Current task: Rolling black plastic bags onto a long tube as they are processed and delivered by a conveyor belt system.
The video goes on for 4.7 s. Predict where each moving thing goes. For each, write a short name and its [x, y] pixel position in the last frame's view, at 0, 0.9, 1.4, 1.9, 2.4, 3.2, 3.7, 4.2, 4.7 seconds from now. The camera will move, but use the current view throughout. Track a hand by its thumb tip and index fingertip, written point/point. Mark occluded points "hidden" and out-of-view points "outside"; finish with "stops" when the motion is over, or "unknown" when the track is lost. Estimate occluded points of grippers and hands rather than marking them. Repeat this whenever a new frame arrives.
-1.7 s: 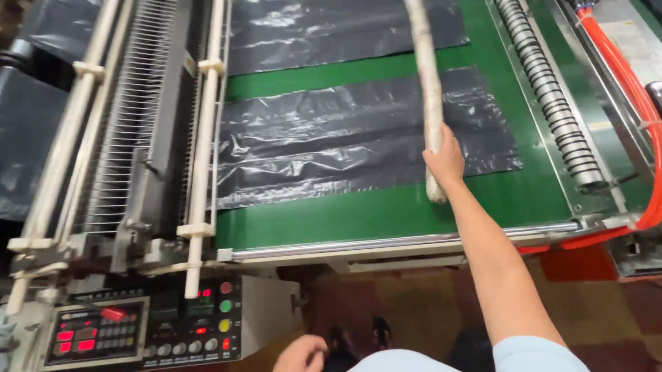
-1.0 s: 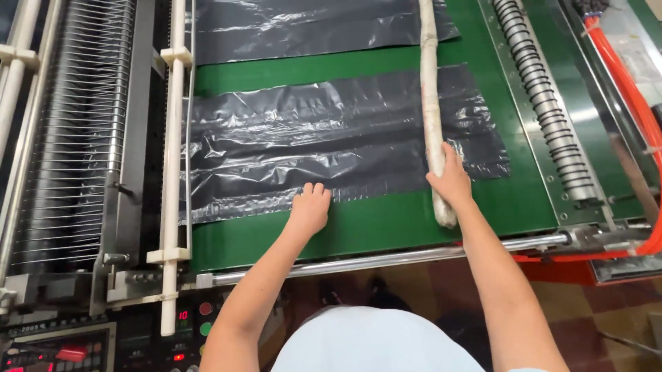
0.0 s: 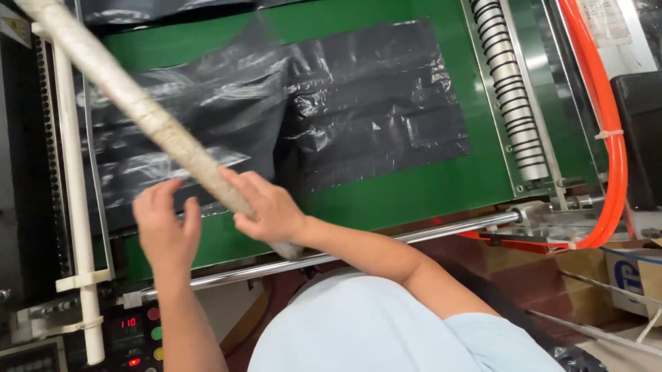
long white wrapped tube: [155, 122] [355, 69] [143, 123] [295, 48] [386, 59] [114, 132] [344, 65] [383, 53] [201, 60]
left hand: [191, 200]/[182, 184] [269, 210]/[266, 195] [174, 208]/[157, 192] [250, 165]/[237, 145] [292, 189]/[288, 169] [160, 189]/[136, 172] [264, 171]/[254, 147] [307, 170]/[307, 172] [235, 180]/[235, 176]
right hand: [237, 219]/[223, 174] [364, 149]/[372, 105] [233, 216]/[218, 177] [334, 157]/[334, 118] [386, 138]/[396, 103] [234, 223]/[214, 186] [358, 148]/[367, 109] [386, 150]/[399, 114] [276, 183]/[269, 140]

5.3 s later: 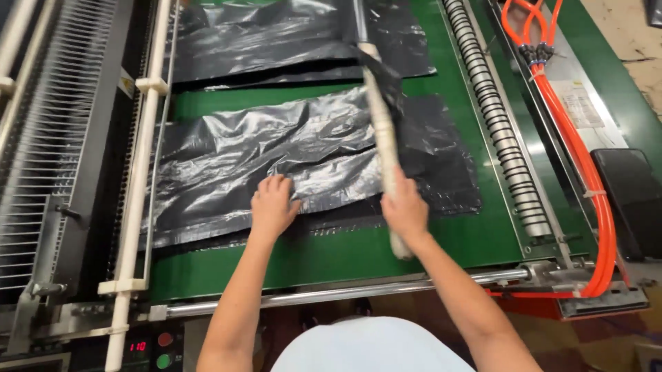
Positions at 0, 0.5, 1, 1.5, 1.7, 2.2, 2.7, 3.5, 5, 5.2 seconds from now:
long white wrapped tube: [385, 139] [400, 136] [257, 135] [283, 133] [391, 150] [427, 120] [387, 124] [402, 123] [352, 118] [412, 131]
left hand: [296, 204]/[289, 183] [323, 235]/[327, 216] [224, 203]/[218, 188] [251, 185]/[241, 174] [290, 198]/[283, 180] [316, 222]/[309, 199] [224, 210]/[211, 190] [301, 224]/[290, 204] [285, 212]/[271, 188] [304, 229]/[297, 204]
right hand: [385, 198]/[395, 167] [400, 202]/[411, 174] [292, 225]/[291, 187] [319, 217]/[318, 185] [392, 199]/[402, 170] [437, 180]/[435, 165] [390, 211]/[405, 178] [402, 182]/[413, 154] [368, 201]/[375, 172] [405, 199]/[419, 170]

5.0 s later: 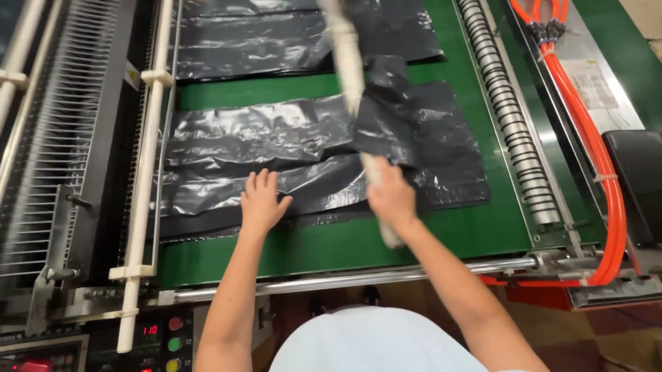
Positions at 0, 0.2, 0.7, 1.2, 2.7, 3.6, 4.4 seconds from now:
long white wrapped tube: [354, 103] [415, 116] [368, 122] [215, 172] [333, 148] [404, 139] [211, 206]
left hand: [289, 200]/[274, 176] [308, 216]/[300, 192] [295, 233]/[285, 212] [241, 238]/[216, 220] [304, 347]/[296, 320] outside outside
right hand: [371, 188]/[377, 158] [409, 186]/[422, 156] [374, 198]/[384, 160] [275, 246]/[261, 208] [351, 236]/[356, 191] [403, 192]/[414, 156] [257, 266]/[243, 231]

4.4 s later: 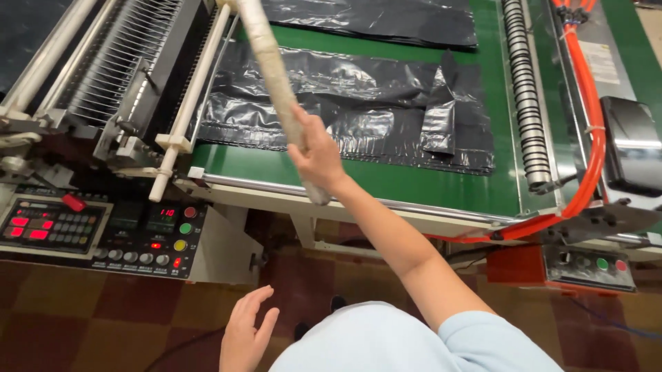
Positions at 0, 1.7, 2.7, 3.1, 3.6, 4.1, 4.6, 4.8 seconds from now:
long white wrapped tube: [275, 77] hidden hidden [364, 50] [458, 80] [377, 92] [260, 49] [246, 39]
left hand: [274, 311]/[274, 291] outside outside [258, 300]/[262, 295] [303, 276]/[307, 273] [323, 244]/[323, 231] [313, 102]/[287, 85] [275, 106]/[254, 82]

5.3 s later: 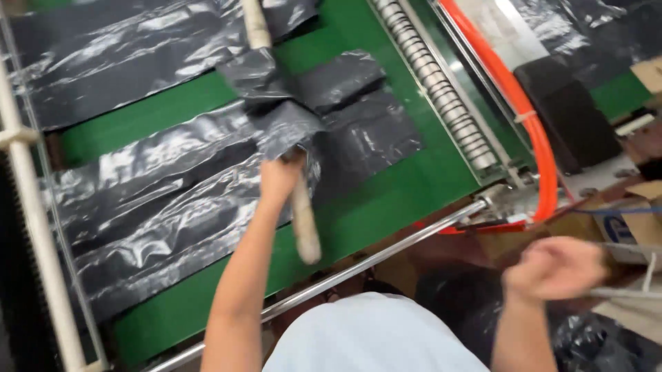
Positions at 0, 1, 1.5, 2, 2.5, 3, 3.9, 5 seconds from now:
long white wrapped tube: [281, 129] [72, 212] [220, 125] [308, 82] [65, 176] [138, 146] [237, 102] [301, 90]
left hand: [296, 155]/[263, 140] [119, 220]/[75, 215] [227, 144]/[207, 131] [333, 110]/[303, 98] [131, 200]/[81, 195] [174, 161]/[145, 156] [261, 135]/[240, 119] [312, 116]/[298, 109]
right hand: [555, 246]/[548, 245] [563, 180]/[571, 178] [563, 178]/[579, 176] unknown

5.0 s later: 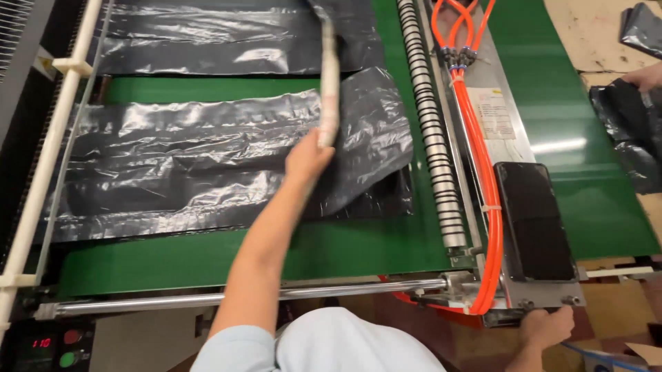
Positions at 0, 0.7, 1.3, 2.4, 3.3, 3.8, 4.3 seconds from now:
long white wrapped tube: [328, 124] [175, 109] [144, 118] [292, 112] [224, 265] [257, 250] [273, 252]
left hand: [327, 149]/[320, 139] [190, 137]/[173, 120] [164, 138]/[144, 131] [290, 141]/[285, 122] [112, 319]/[138, 284] [179, 279]/[200, 264] [202, 281]/[211, 267]
right hand: [548, 314]/[558, 310] [555, 310]/[562, 307] [554, 312]/[561, 301] [550, 325]/[568, 304] [328, 166]/[321, 158] [386, 145]/[404, 135] [401, 144]/[402, 137]

